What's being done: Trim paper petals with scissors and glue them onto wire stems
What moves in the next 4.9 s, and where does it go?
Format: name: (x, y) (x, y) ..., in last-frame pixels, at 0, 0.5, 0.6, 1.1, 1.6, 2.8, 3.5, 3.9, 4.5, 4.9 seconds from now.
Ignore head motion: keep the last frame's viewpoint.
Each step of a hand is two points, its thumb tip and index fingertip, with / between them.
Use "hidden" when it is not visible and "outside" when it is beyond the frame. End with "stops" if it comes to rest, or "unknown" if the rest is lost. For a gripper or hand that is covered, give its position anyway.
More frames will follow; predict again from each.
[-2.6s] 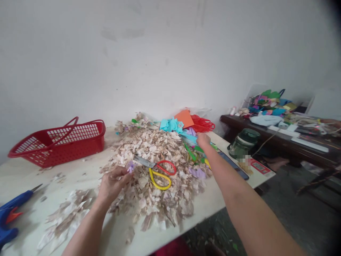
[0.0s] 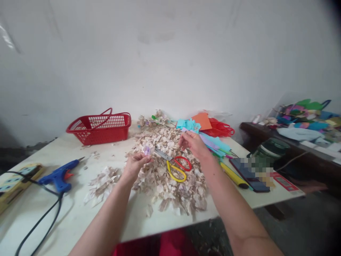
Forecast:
small purple paper flower: (147, 151) (147, 150) (147, 150) (153, 153) (157, 155) (147, 150) (147, 152) (147, 151) (148, 151) (151, 151)
dark wire stem: (177, 142) (158, 154) (158, 155) (163, 152) (167, 150) (153, 156) (153, 156) (153, 156) (154, 156) (173, 177)
left hand: (150, 156)/(150, 160) (150, 156)/(150, 158) (150, 156)/(150, 159) (154, 161)/(154, 164) (151, 160)/(154, 157) (147, 154)/(144, 150) (150, 155)/(147, 149) (149, 155)/(147, 149) (151, 157)/(148, 150) (151, 157)/(148, 147)
right hand: (182, 134)/(181, 138) (159, 153)/(155, 159) (160, 154)/(155, 158) (157, 156)/(158, 156) (160, 155)/(162, 157) (154, 160)/(154, 167) (154, 159)/(152, 164) (154, 159)/(154, 165) (155, 160)/(156, 167) (158, 156)/(159, 156)

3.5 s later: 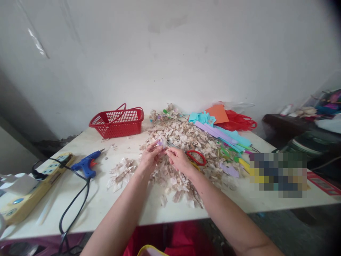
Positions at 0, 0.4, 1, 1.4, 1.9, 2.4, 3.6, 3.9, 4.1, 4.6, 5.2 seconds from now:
small purple paper flower: (160, 144) (160, 144) (161, 144) (163, 143) (170, 143) (166, 147) (164, 150) stops
dark wire stem: (166, 149) (165, 149) (166, 149) (186, 170) hidden hidden (171, 150) stops
left hand: (162, 148)/(159, 142) (162, 148)/(159, 142) (164, 149)/(160, 143) (164, 149)/(160, 140) (168, 152)/(167, 150) (166, 150)/(166, 146) (166, 153)/(166, 152) stops
right hand: (167, 151)/(165, 157) (167, 152)/(167, 157) (168, 153)/(169, 159) (171, 149)/(172, 149) (173, 148)/(174, 150) (173, 153)/(168, 152) (175, 150)/(174, 152) (175, 150)/(173, 152) (174, 151)/(170, 150) (174, 151)/(169, 150) (174, 152)/(167, 148)

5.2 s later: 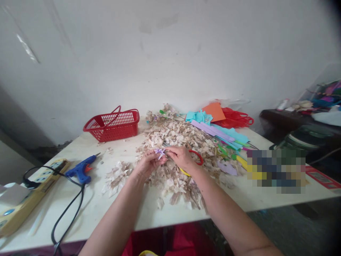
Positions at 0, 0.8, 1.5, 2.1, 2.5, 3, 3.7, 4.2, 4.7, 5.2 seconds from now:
small purple paper flower: (160, 152) (158, 145) (157, 144) (156, 144) (159, 145) (164, 145) (155, 141) (127, 135) (132, 141) (150, 144)
dark wire stem: (166, 152) (165, 150) (163, 152) (162, 154) (160, 159) (163, 162) (160, 155) (146, 149) (151, 156) (163, 159)
pile of beige paper petals: (177, 154) (177, 154) (177, 154) (177, 154) (177, 154) (177, 154) (177, 154) (176, 157) (177, 153) (178, 145)
red and yellow scissors: (190, 161) (190, 161) (190, 161) (190, 161) (190, 161) (190, 161) (190, 161) (190, 161) (181, 160) (186, 149)
left hand: (160, 155)/(162, 153) (162, 151)/(164, 152) (162, 150)/(162, 150) (162, 151)/(163, 151) (160, 152)/(159, 153) (164, 153)/(163, 155) (156, 147)/(155, 148) (134, 141)/(134, 140) (138, 146)/(138, 145) (156, 146)/(155, 145)
right hand: (169, 153)/(163, 150) (166, 150)/(163, 148) (165, 150)/(161, 148) (164, 151)/(165, 145) (167, 150)/(165, 143) (171, 150)/(167, 140) (169, 150)/(166, 145) (161, 166)/(156, 156) (168, 191)/(160, 179) (173, 172)/(166, 163)

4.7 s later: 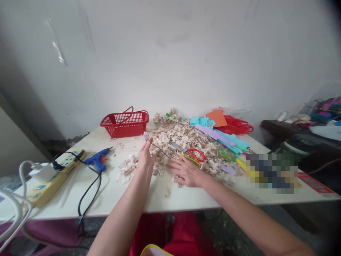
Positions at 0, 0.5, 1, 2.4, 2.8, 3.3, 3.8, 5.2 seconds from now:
small purple paper flower: (146, 137) (160, 140) (156, 137) (139, 151) (78, 143) (41, 152) (36, 149) (146, 160)
dark wire stem: (161, 151) (171, 154) (168, 157) (142, 182) (89, 180) (57, 189) (58, 190) (143, 191)
blue hot glue gun: (97, 159) (97, 159) (97, 159) (97, 159) (97, 159) (97, 156) (102, 143) hidden
left hand: (150, 141)/(150, 140) (165, 142)/(164, 142) (160, 144)/(159, 145) (142, 160)/(142, 161) (84, 155)/(84, 154) (49, 166)/(48, 164) (47, 163)/(49, 160) (149, 167)/(147, 171)
right hand: (175, 182)/(168, 171) (179, 167)/(173, 159) (178, 158)/(174, 158) (153, 153)/(152, 157) (115, 166)/(112, 166) (94, 168)/(96, 163) (105, 151)/(105, 141) unknown

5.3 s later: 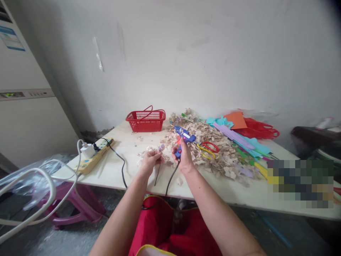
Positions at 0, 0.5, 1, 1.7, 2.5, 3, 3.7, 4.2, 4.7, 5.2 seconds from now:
small purple paper flower: (161, 148) (156, 141) (155, 142) (167, 149) (177, 156) (177, 156) (178, 156) (175, 153) stops
dark wire stem: (158, 173) (155, 167) (159, 168) (166, 177) (174, 182) stops
blue hot glue gun: (184, 137) (209, 152) (191, 155) (193, 149) (196, 150) (194, 150) (194, 150) (197, 154) (193, 166) (188, 168)
left hand: (164, 154)/(162, 158) (158, 148)/(154, 149) (158, 150)/(156, 151) (169, 156)/(168, 158) (179, 162)/(177, 162) (179, 162)/(177, 161) (179, 164)/(178, 162) (177, 162)/(174, 160) stops
right hand: (183, 138)/(175, 140) (198, 154)/(196, 152) (186, 157)/(182, 156) (185, 150)/(182, 150) (180, 157)/(183, 151) (178, 157)/(182, 150) (179, 158)/(182, 151) (187, 156)/(187, 157) (193, 168)/(188, 173) (188, 172)/(188, 182)

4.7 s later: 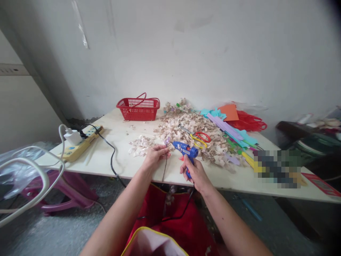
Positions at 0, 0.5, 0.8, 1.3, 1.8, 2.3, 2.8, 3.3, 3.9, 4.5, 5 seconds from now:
blue hot glue gun: (186, 151) (182, 154) (182, 154) (181, 154) (181, 153) (179, 153) stops
right hand: (185, 156)/(180, 161) (180, 159)/(179, 169) (179, 159)/(180, 169) (179, 159)/(179, 168) (178, 161)/(178, 167) (175, 159)/(175, 166) (175, 158)/(174, 165) (174, 158)/(175, 165) (174, 159)/(174, 166) (176, 158)/(174, 164) (175, 159)/(175, 167)

